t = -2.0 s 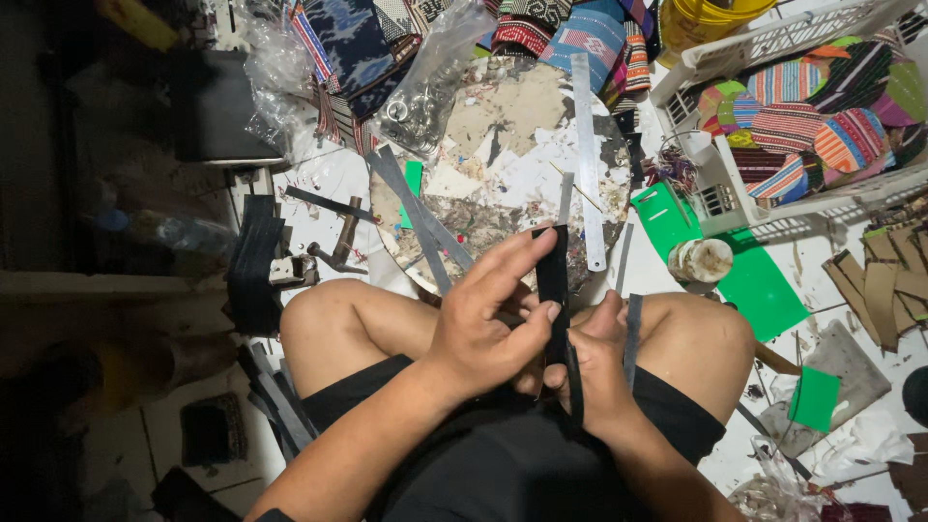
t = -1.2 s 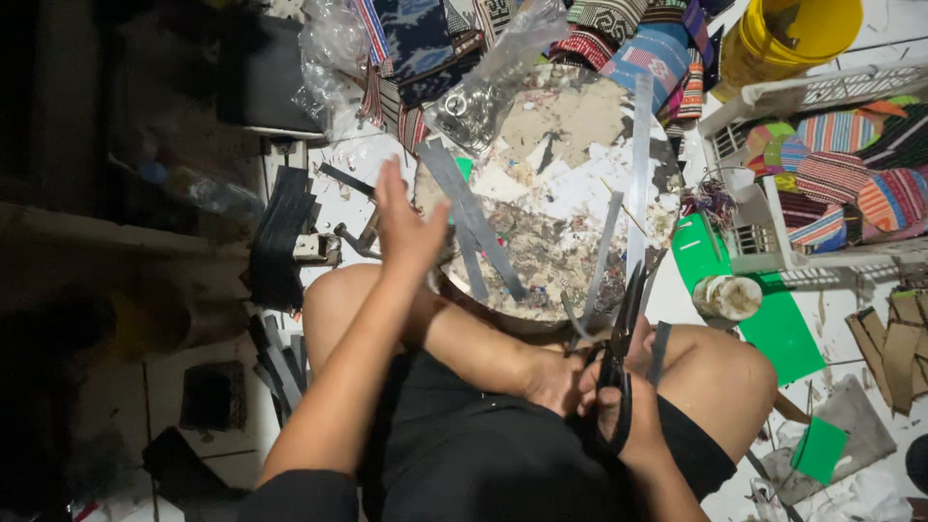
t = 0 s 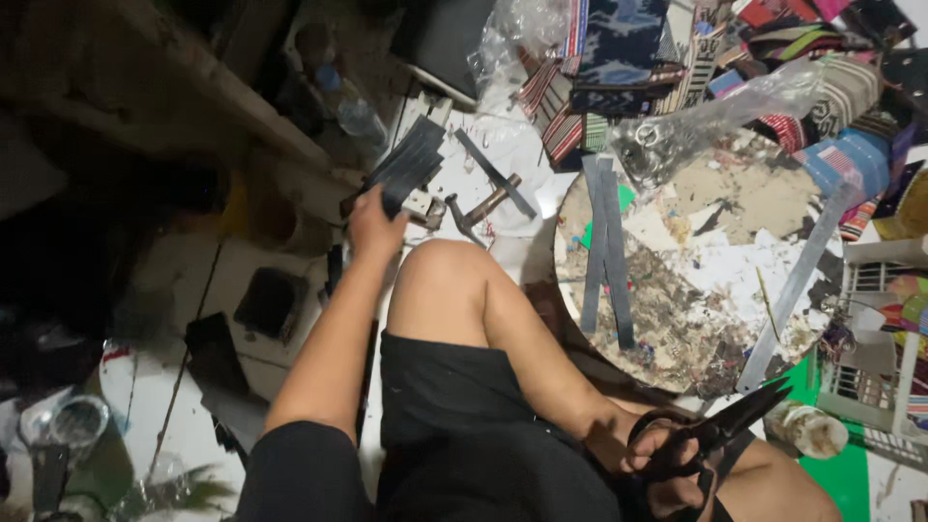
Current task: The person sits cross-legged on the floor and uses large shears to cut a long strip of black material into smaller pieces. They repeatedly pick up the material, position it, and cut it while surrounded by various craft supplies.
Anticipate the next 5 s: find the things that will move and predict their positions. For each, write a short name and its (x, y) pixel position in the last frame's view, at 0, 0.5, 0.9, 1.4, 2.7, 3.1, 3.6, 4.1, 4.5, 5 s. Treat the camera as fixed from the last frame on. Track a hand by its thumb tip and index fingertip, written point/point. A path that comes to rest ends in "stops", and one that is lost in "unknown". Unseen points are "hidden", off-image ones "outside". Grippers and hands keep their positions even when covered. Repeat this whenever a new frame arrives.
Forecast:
large black shears: (703, 436) (685, 427) (647, 405) (687, 436) (666, 431) (678, 434) (673, 452) (692, 460) stops
wide black sheet with marked lines: (403, 167) (401, 162) (495, 166) (849, 319) (846, 314) (852, 336) (871, 330) (861, 325) (851, 327) (865, 334)
left hand: (406, 210)/(384, 181) (398, 217)/(370, 197) (475, 194)/(459, 146) (754, 359)/(806, 290) (750, 371)/(806, 291) (750, 396)/(811, 314) (758, 390)/(812, 318) (751, 407)/(807, 334) (757, 368)/(796, 322) (749, 396)/(807, 326)
right hand: (658, 450)/(631, 451) (703, 435)/(626, 445) (619, 439)/(608, 435) (671, 486)/(642, 435) (633, 468)/(640, 458) (644, 460)/(649, 461) (643, 465)/(636, 445) (672, 483)/(644, 457) (682, 493)/(634, 454) (675, 496)/(649, 467)

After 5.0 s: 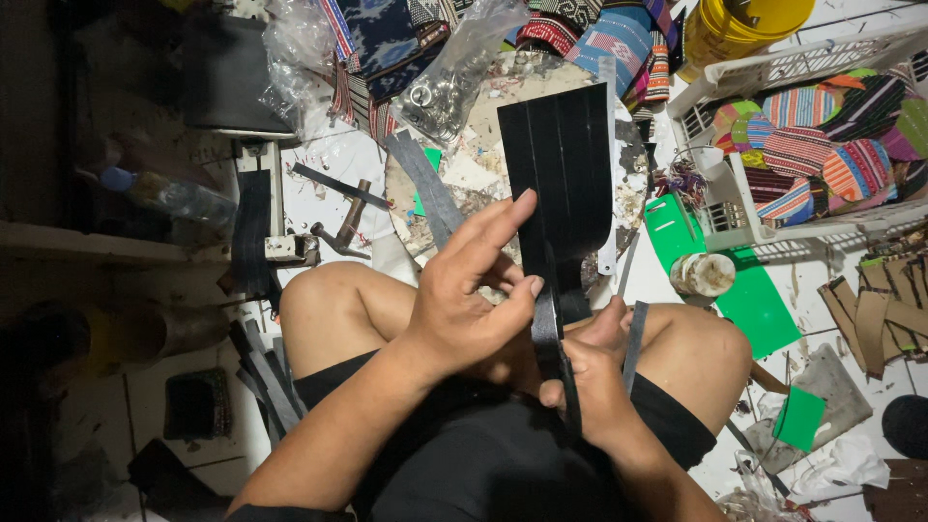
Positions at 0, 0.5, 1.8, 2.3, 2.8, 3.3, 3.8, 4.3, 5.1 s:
large black shears: (564, 355) (568, 360) (570, 347) (581, 338) (552, 370) (670, 374) (688, 309) (635, 230) (671, 242)
wide black sheet with marked lines: (560, 188) (578, 206) (590, 237) (605, 259) (537, 273) (636, 378) (612, 316) (550, 276) (406, 201)
narrow black strip: hidden hidden hidden hidden (506, 319) (553, 324) (491, 214) stops
left hand: (532, 282)/(527, 203) (543, 302)/(545, 225) (560, 305)/(560, 233) (585, 318)/(569, 218) (537, 278)/(529, 249) (608, 362)/(616, 329) (504, 175)/(450, 124) (516, 304)/(522, 266) (394, 208)/(376, 190)
right hand: (548, 395)/(548, 381) (548, 389)/(528, 333) (515, 381)/(525, 311) (558, 326)/(529, 321) (541, 385)/(546, 387) (617, 381)/(630, 346) (613, 314)/(614, 352) (563, 248)/(574, 269) (625, 244)/(634, 244)

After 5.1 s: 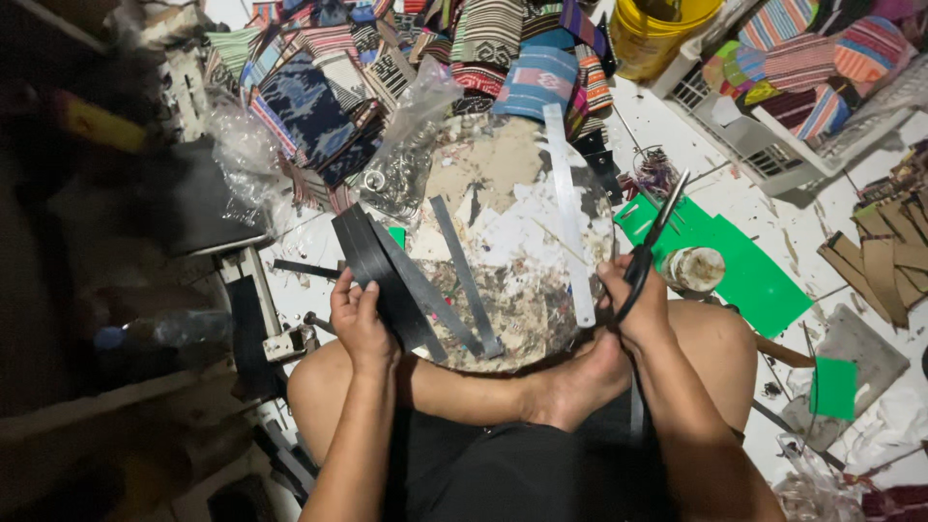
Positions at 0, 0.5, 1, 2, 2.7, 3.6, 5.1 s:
large black shears: (645, 254) (692, 273) (715, 339) (542, 368) (543, 366) (546, 355) (531, 369)
wide black sheet with marked lines: (380, 276) (417, 274) (358, 258) (496, 244) (494, 236) (506, 241) (484, 300)
left hand: (369, 286)/(349, 273) (411, 293)/(381, 273) (371, 297)/(329, 264) (494, 302)/(476, 239) (496, 297)/(476, 234) (505, 307)/(487, 238) (469, 325)/(466, 279)
right hand: (600, 266)/(611, 261) (653, 273)/(661, 273) (698, 344)/(651, 335) (525, 428)/(529, 394) (528, 421)/(538, 397) (524, 406)/(538, 397) (509, 398)/(513, 394)

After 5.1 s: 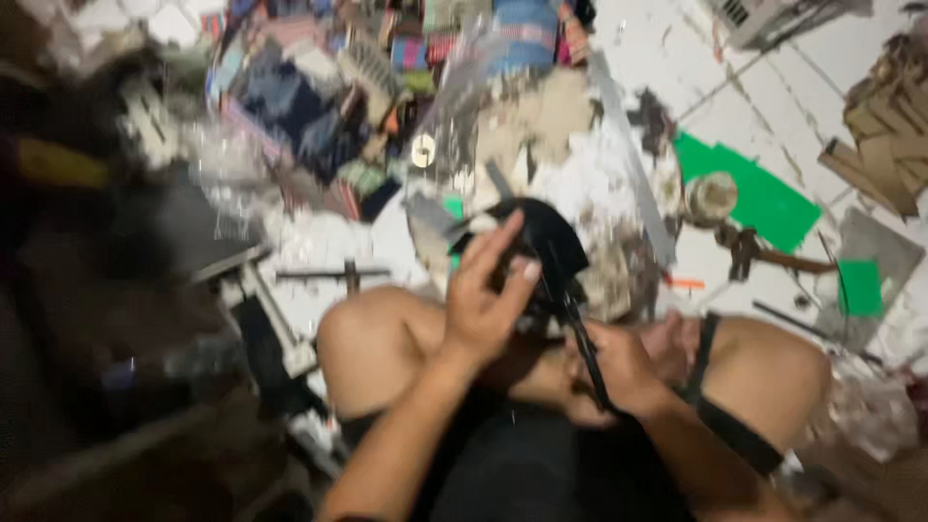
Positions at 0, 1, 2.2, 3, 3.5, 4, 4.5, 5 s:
large black shears: (576, 326) (582, 365) (586, 382) (571, 374) (578, 380) (629, 374) (555, 366) (576, 398)
wide black sheet with marked lines: (536, 244) (556, 215) (549, 223) (547, 237) (547, 261) (608, 263) (558, 260) (569, 303)
left hand: (526, 273)/(514, 225) (554, 289)/(545, 216) (549, 309)/(538, 237) (545, 309)/(531, 242) (543, 325)/(520, 258) (596, 316)/(578, 253) (533, 294)/(536, 236) (551, 341)/(538, 281)
right hand: (561, 359)/(562, 356) (564, 408)/(567, 389) (558, 418)/(561, 407) (545, 405)/(544, 388) (557, 420)/(575, 413) (611, 413)/(627, 399) (528, 395)/(550, 398) (549, 429)/(567, 420)

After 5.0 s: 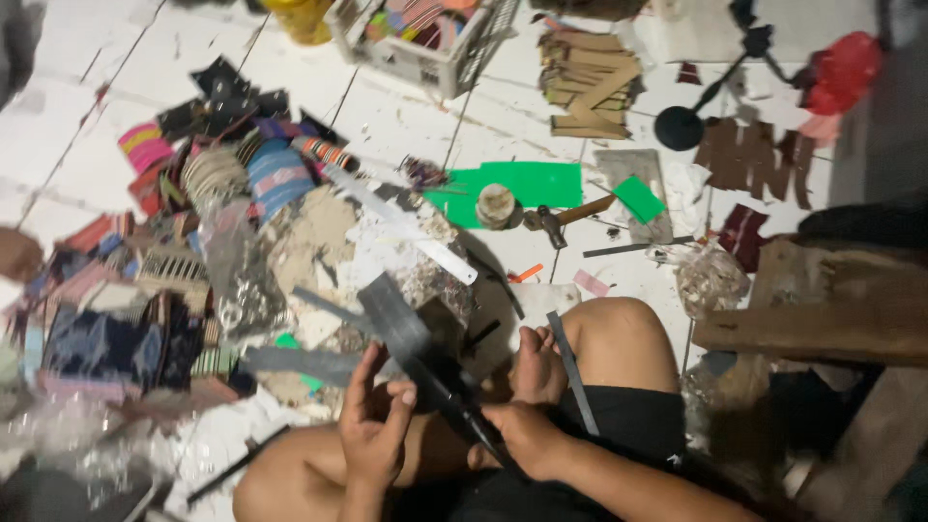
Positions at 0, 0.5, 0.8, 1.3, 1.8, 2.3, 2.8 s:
large black shears: (471, 418) (483, 283) (496, 284) (548, 305) (548, 341) (478, 401) (476, 422)
wide black sheet with marked lines: (413, 348) (472, 215) (508, 218) (566, 237) (567, 255) (431, 323) (371, 335)
round worn work slab: (355, 304) (355, 304) (370, 288) (420, 278) (420, 277) (379, 301) (379, 301)
left hand: (409, 391)/(373, 349) (296, 376)/(250, 371) (298, 377)/(252, 368) (329, 351)/(290, 329) (327, 351)/(297, 328) (352, 375)/(325, 340) (377, 371)/(361, 337)
right hand: (463, 460)/(475, 441) (462, 317)/(489, 317) (467, 309)/(485, 307) (509, 339)/(529, 343) (513, 351)/(531, 366) (471, 436)/(472, 431) (473, 470)/(487, 458)

